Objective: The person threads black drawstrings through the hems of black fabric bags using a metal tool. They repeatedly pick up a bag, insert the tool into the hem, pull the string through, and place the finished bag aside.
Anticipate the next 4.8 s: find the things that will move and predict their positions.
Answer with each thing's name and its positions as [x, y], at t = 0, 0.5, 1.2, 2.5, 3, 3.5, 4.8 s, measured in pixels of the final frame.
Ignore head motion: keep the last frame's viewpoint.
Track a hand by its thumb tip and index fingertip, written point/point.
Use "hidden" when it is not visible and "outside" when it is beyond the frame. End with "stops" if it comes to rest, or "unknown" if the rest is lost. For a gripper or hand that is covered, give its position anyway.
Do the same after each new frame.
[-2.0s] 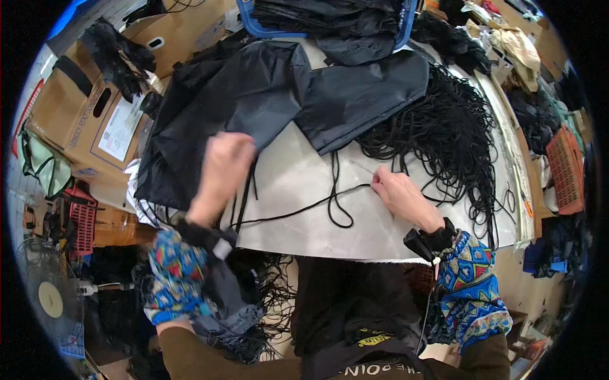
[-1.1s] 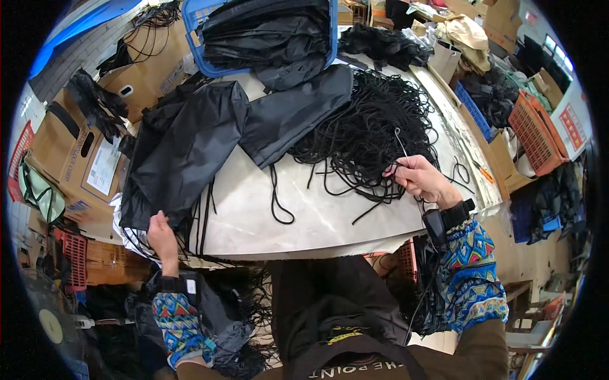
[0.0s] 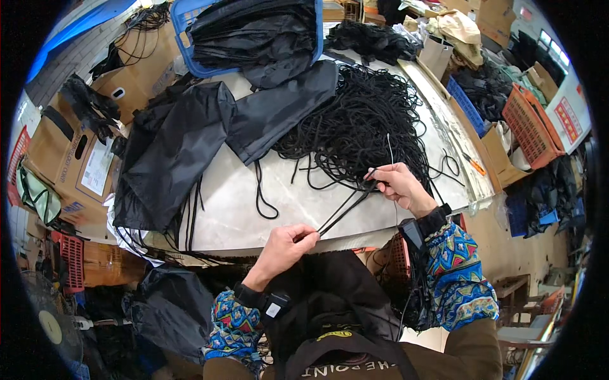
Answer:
metal threading tool: [391, 154] [388, 150] [374, 140] [379, 134] [384, 114] [399, 119] [421, 145]
black drawstring: [343, 207] [326, 208] [359, 162] hidden hidden [341, 171] [403, 207]
pile of black drawstrings: [362, 123] [361, 124] [369, 108] [371, 118] [369, 118] [381, 109] [386, 115]
left hand: [314, 233]/[315, 236] [294, 225]/[295, 227] [372, 164]/[359, 138] [375, 247]/[387, 237] [391, 192]/[390, 169] [303, 199]/[299, 196] [372, 263]/[367, 265]
right hand: [374, 171]/[370, 179] [385, 169]/[383, 173] [376, 157]/[377, 160] [395, 147]/[397, 143] [395, 136]/[394, 134] [414, 127]/[412, 124] [422, 162]/[428, 160]

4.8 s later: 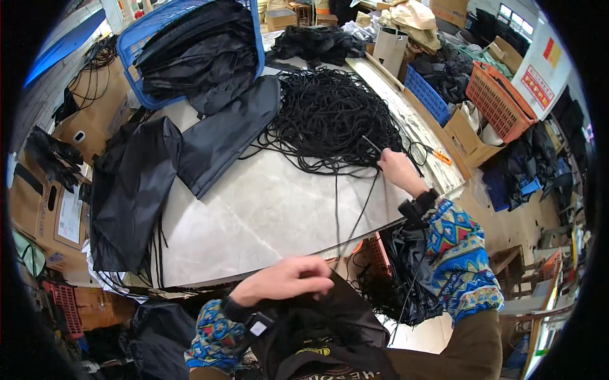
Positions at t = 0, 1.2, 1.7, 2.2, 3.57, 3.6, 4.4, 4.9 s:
metal threading tool: [374, 145] [418, 143] [315, 212] [331, 227] [347, 279] [339, 277] [283, 284] [285, 290]
black drawstring: [360, 217] [309, 249] [278, 254] [287, 252] [237, 251] [240, 252] [264, 279] [269, 292]
left hand: [329, 282]/[326, 284] [95, 373]/[101, 368] [266, 260]/[277, 269] [276, 263]/[276, 249] [242, 256]/[253, 247] [241, 256]/[252, 247] [262, 281]/[265, 277] [262, 285]/[273, 280]
right hand: [378, 163]/[384, 160] [422, 137]/[417, 138] [292, 254]/[287, 255] [297, 248]/[301, 250] [315, 311]/[308, 310] [315, 311]/[305, 309] [296, 294]/[289, 297] [299, 299]/[295, 296]

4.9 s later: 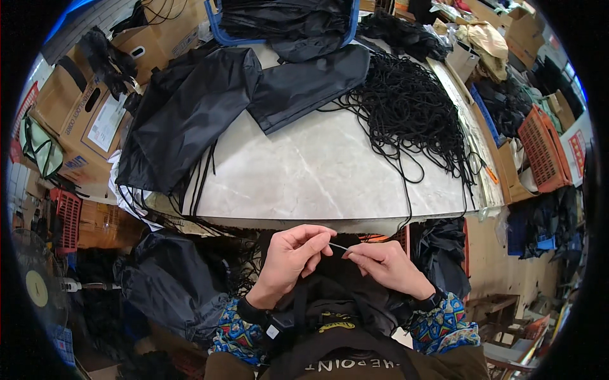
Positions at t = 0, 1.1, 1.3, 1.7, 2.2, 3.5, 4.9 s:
metal threading tool: [340, 247] [391, 216] [388, 221] [359, 231] [343, 228] [343, 240] [385, 242]
black fabric bag: [305, 88] [305, 88] [305, 88] [305, 88] [305, 88] [305, 88] [343, 151]
black drawstring: [325, 244] [351, 227] [331, 219] [340, 235] [325, 222] [335, 235] [405, 198]
left hand: [323, 234]/[332, 233] [345, 231]/[346, 223] [328, 221]/[331, 218] [331, 233]/[337, 226] [318, 222]/[323, 220] [330, 224]/[333, 218] [332, 244]/[329, 234]
right hand: [352, 259]/[347, 256] [354, 231]/[352, 227] [362, 237]/[354, 230] [342, 243]/[336, 253] [356, 241]/[346, 238] [351, 251]/[350, 239] [358, 230]/[353, 212]

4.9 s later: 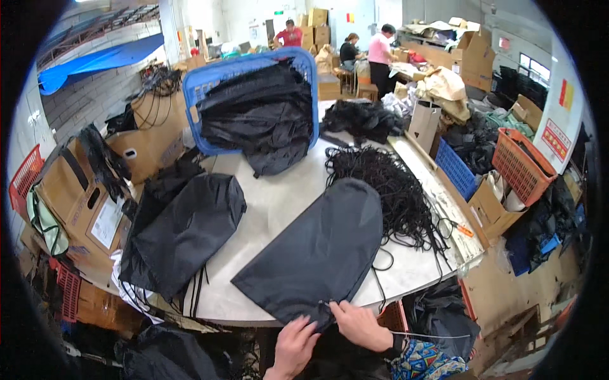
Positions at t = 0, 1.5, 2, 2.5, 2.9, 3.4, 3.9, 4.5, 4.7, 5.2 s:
metal threading tool: [366, 323] [338, 317] [333, 327] [330, 326] [337, 307] [293, 272] [246, 224] [488, 267] [534, 276] [362, 275]
black fabric bag: [319, 252] [319, 259] [317, 258] [314, 262] [300, 256] [307, 248] [302, 233] [332, 241] [292, 237] [297, 245]
black drawstring: [379, 283] [380, 289] [378, 288] [377, 288] [364, 315] [364, 305] [346, 295] [439, 286] [473, 299] [357, 288]
left hand: [317, 333]/[313, 325] [319, 321]/[324, 328] [315, 314]/[322, 316] [321, 317]/[327, 320] [336, 305]/[340, 312] [330, 292]/[329, 308] [326, 290]/[328, 284] [277, 303]/[282, 298] [241, 289]/[246, 281] [332, 281]/[332, 290]
right hand: [340, 318]/[334, 304] [334, 324]/[338, 322] [344, 337]/[340, 333] [332, 333]/[329, 322] [375, 319]/[375, 314] [376, 312]/[374, 313] [332, 307]/[328, 308] [496, 262]/[491, 259] [540, 273]/[537, 267] [356, 282]/[359, 282]

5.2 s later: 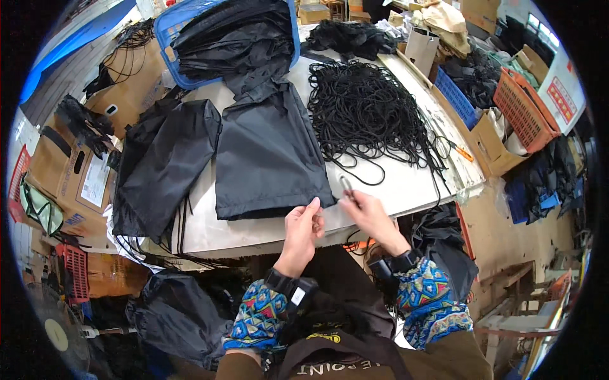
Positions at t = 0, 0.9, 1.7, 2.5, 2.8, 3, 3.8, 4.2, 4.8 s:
metal threading tool: [349, 192] [310, 247] [301, 237] [258, 227] [202, 170] [324, 162] [443, 146] [358, 197] [325, 215]
black fabric bag: [269, 157] [257, 173] [246, 168] [277, 170] [292, 154] [317, 144] [290, 145] [274, 155] [273, 155]
black drawstring: [344, 207] [317, 234] [329, 238] [332, 254] [331, 246] [259, 147] [272, 139] [206, 213] [193, 230]
left hand: [315, 199]/[317, 209] [282, 232]/[291, 233] [281, 229]/[286, 236] [296, 233]/[302, 239] [318, 224]/[320, 231] [332, 239]/[331, 228] [294, 216]/[293, 221] [301, 233]/[302, 221] [227, 213]/[231, 199]
right hand: [343, 200]/[347, 200] [319, 258]/[315, 248] [370, 249]/[364, 243] [338, 254]/[335, 261] [337, 250]/[341, 252] [338, 178]/[330, 143] [444, 164]/[438, 148] [385, 204]/[367, 189] [330, 228]/[322, 212]

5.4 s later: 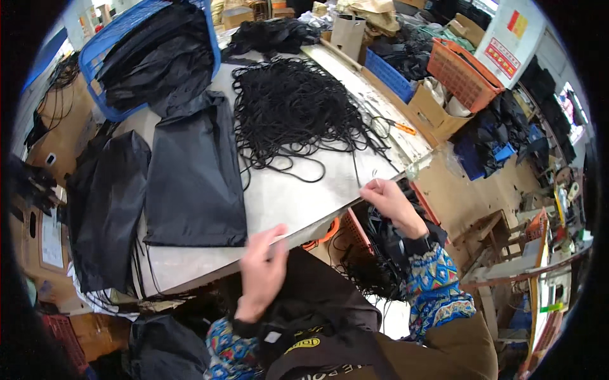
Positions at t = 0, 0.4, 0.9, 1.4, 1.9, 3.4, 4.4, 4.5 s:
metal threading tool: [374, 180] [376, 196] [297, 247] [277, 269] [267, 278] [276, 360] [253, 238] [251, 239]
black fabric bag: [195, 176] [195, 176] [195, 176] [195, 176] [195, 176] [195, 176] [201, 188] [200, 188]
black drawstring: [357, 173] [343, 185] [299, 231] [305, 231] [310, 234] [298, 231] [317, 217] [317, 217]
left hand: [283, 244]/[280, 226] [237, 278]/[249, 269] [247, 273]/[261, 273] [248, 275]/[258, 267] [247, 273]/[253, 263] [265, 266]/[270, 264] [233, 251]/[237, 257] [237, 251]/[242, 255]
right hand: [362, 192]/[364, 194] [349, 201]/[352, 203] [305, 267]/[298, 264] [293, 278]/[284, 279] [284, 282]/[278, 287] [300, 358]/[280, 354] [263, 254]/[256, 239] [262, 255]/[255, 240]

